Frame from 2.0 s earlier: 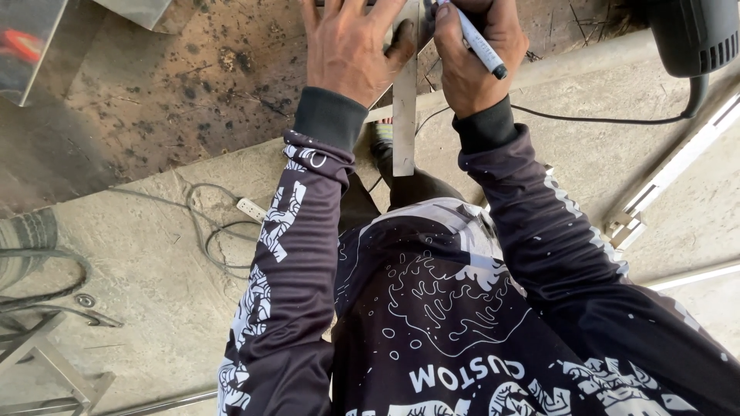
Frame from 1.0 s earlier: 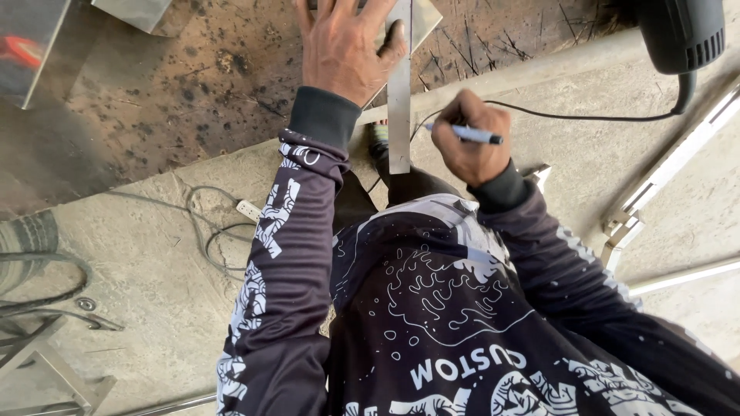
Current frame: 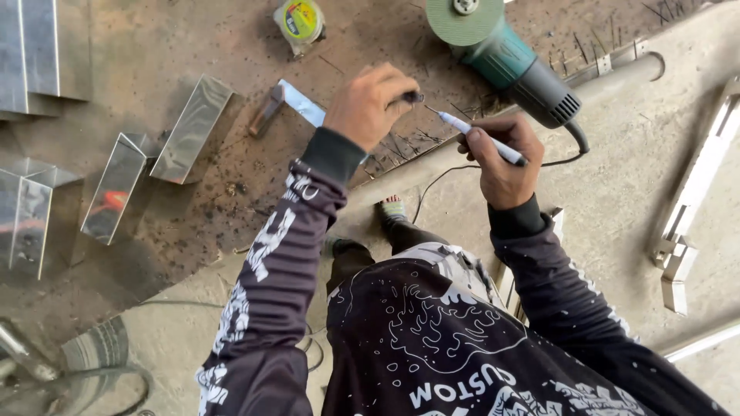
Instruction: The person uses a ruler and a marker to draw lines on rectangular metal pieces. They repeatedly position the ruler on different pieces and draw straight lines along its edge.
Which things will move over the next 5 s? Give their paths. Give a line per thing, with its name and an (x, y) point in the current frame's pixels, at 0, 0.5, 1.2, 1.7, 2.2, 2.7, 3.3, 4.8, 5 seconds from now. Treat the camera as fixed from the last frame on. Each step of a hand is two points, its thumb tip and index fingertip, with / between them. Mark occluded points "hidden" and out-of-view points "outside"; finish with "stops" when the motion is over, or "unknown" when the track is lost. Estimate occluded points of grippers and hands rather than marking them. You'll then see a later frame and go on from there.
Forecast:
white marker pen: (480, 139) (464, 162) (447, 172) (481, 178) (526, 207) (540, 216) (523, 205) (535, 249) (522, 306)
marker cap: (413, 97) (405, 152) (396, 170) (445, 166) (501, 191) (515, 201) (501, 193) hidden hidden
rectangular steel tube piece: (283, 192) (283, 192) (277, 221) (282, 158) (308, 6) outside outside outside outside
rectangular steel tube piece: (44, 44) (44, 44) (44, 44) (44, 44) (44, 44) (44, 44) (44, 44) outside outside
left hand: (411, 106)/(412, 96) (398, 157)/(400, 148) (363, 195)/(321, 167) (320, 172)/(281, 134) (294, 49)/outside (317, 12)/outside (336, 35)/outside (105, 19)/(39, 5) (118, 33)/(49, 12)
right hand: (474, 131)/(474, 133) (445, 156)/(449, 152) (425, 172)/(418, 164) (460, 177)/(459, 162) (511, 203)/(507, 192) (531, 213)/(522, 204) (509, 201)/(506, 193) (527, 242)/(519, 233) (514, 294)/(511, 287)

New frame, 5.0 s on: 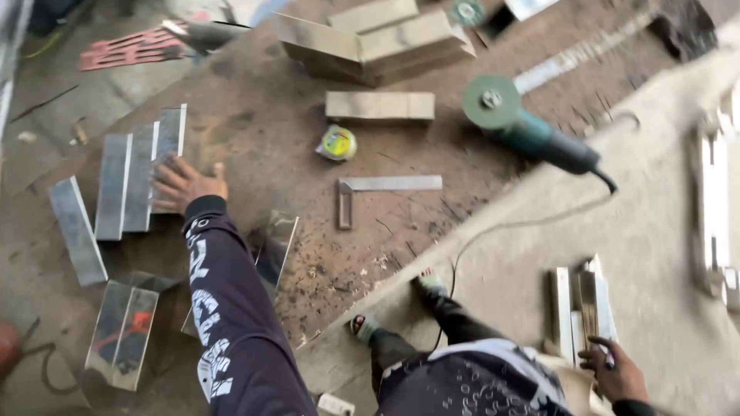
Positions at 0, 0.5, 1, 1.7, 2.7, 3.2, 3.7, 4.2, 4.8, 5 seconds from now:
white marker pen: (608, 358) (545, 282) (440, 168) (425, 156) (434, 206) (436, 195) (428, 196) (407, 197) (401, 210) (398, 197)
marker cap: hidden (554, 257) (437, 139) (422, 128) (429, 178) (436, 167) (416, 181) (397, 182) (384, 203) (384, 187)
rectangular steel tube piece: (170, 150) (343, 188) (381, 237) (380, 239) (420, 219) (409, 220) (412, 236) (392, 239) (378, 260) (375, 242)
left hand: (218, 166)/(170, 160) (324, 214)/(307, 197) (365, 267)/(363, 235) (386, 262)/(358, 239) (394, 258)/(374, 251) (372, 273)/(363, 263) (373, 274)/(364, 264) (396, 311)/(391, 298) (311, 348)/(314, 333) (306, 341)/(309, 327)
right hand: (596, 346)/(589, 340) (514, 284)/(526, 274) (429, 196)/(431, 176) (409, 172)/(409, 163) (428, 227)/(420, 219) (425, 227)/(420, 201) (428, 244)/(420, 216) (415, 248)/(397, 213) (404, 260)/(395, 219) (406, 248)/(394, 209)

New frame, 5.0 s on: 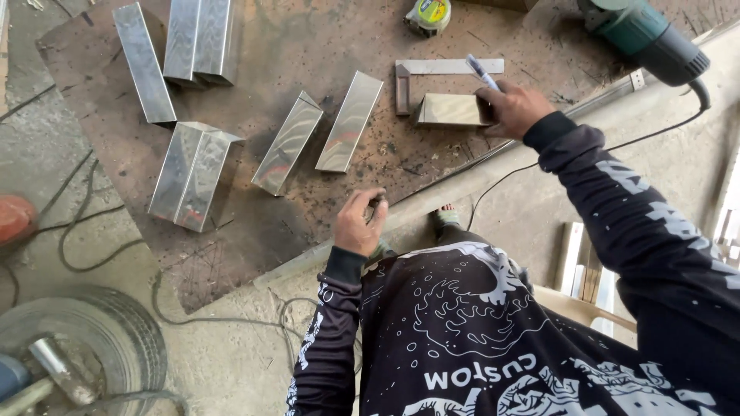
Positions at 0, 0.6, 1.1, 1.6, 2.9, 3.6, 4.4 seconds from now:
white marker pen: (487, 77) (627, 78) (539, 102) (566, 112) (541, 132) stops
marker cap: (474, 64) (633, 47) (537, 79) (583, 91) (545, 125) (543, 127) (539, 125)
steel try square ruler: (439, 67) (451, 63) (439, 75) (482, 128) (484, 123) (483, 125) (475, 126)
rectangular steel tube piece: (468, 111) (508, 115) (508, 115) (508, 115) (504, 120) (505, 123) (497, 124)
left hand: (385, 199)/(384, 191) (428, 63)/(404, 41) (402, 123)/(380, 118) (495, 172)/(509, 155) (516, 174)/(510, 151) (518, 180)/(511, 150) (507, 175)/(501, 150)
right hand: (482, 135)/(478, 92) (614, 109)/(643, 55) (534, 125)/(532, 117) (553, 120)/(555, 114) (529, 153)/(514, 135) stops

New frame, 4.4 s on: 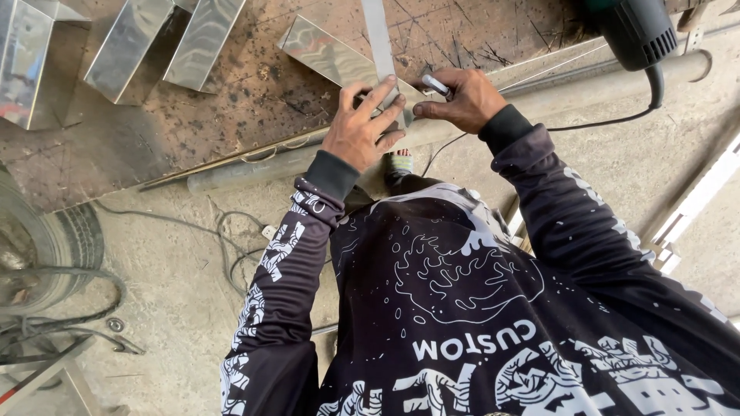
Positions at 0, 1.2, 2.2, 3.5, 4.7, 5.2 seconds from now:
white marker pen: (439, 88) (439, 88) (441, 59) (482, 94) (445, 122) (464, 130)
marker cap: (429, 81) (430, 81) (433, 51) outside stops
right hand: (416, 110)/(413, 84) (416, 111)/(409, 83) (432, 73)/(431, 63) (442, 88)/(440, 83) (418, 113)/(432, 110) (442, 128)/(436, 123)

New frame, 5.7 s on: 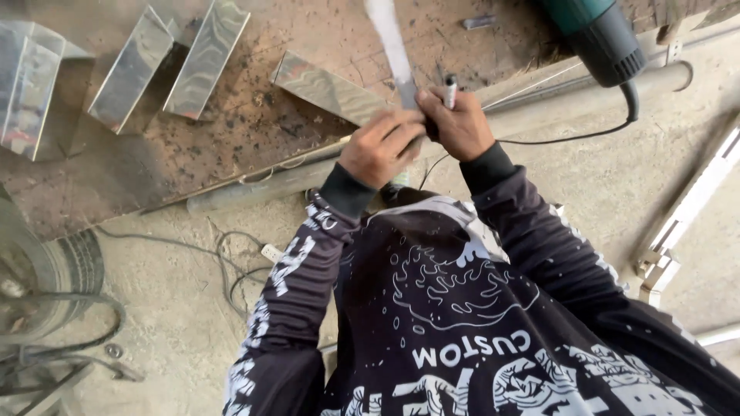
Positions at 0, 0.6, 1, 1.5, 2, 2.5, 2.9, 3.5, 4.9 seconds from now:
white marker pen: (450, 92) (512, 124) (578, 107) (427, 87) (428, 83) (429, 85) (459, 58) (443, 89) (432, 106)
steel try square ruler: (399, 64) (457, 70) (427, 141) (383, 118) (393, 118) stops
rectangular steel tube piece: (342, 98) (364, 105) stops
left hand: (425, 130)/(419, 124) (377, 126)/(373, 87) (388, 132)/(386, 117) (382, 78)/(357, 60) (393, 79)/(364, 56) (398, 82)/(366, 56) (395, 83)/(365, 58) (394, 83)/(365, 58) (386, 75)/(364, 57)
right hand: (418, 95)/(415, 112) (479, 112)/(471, 129) (517, 99)/(492, 136) (412, 114)/(409, 65) (409, 112)/(413, 64) (411, 112)/(412, 63) (442, 65)/(454, 69) (415, 82)/(412, 75) (403, 101)/(407, 98)

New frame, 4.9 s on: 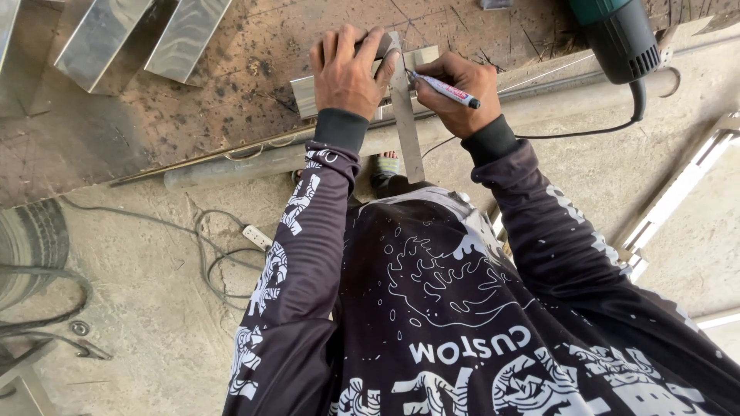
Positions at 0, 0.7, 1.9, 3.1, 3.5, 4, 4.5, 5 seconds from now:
white marker pen: (445, 89) (463, 112) (496, 99) (459, 59) (465, 64) (466, 59) (462, 64) (455, 86)
steel try square ruler: (402, 102) (403, 101) (425, 86) (406, 85) (412, 79) (421, 68) (425, 70) (424, 76)
rectangular steel tube piece: (365, 81) (368, 83) (409, 38) (392, 72) (399, 72) (406, 60) (409, 51) (412, 53)
left hand: (397, 52)/(374, 30) (396, 52)/(376, 33) (439, 92)/(455, 56) (397, 35)/(392, 20) (401, 37)/(390, 17) (403, 29)/(399, 21) (412, 34)/(404, 21) (417, 34)/(408, 17)
right hand: (415, 81)/(419, 78) (442, 113)/(439, 122) (474, 63)/(468, 50) (442, 50)/(439, 23) (441, 71)/(437, 28) (437, 65)/(437, 31) (442, 59)/(436, 42) (430, 82)/(421, 93)

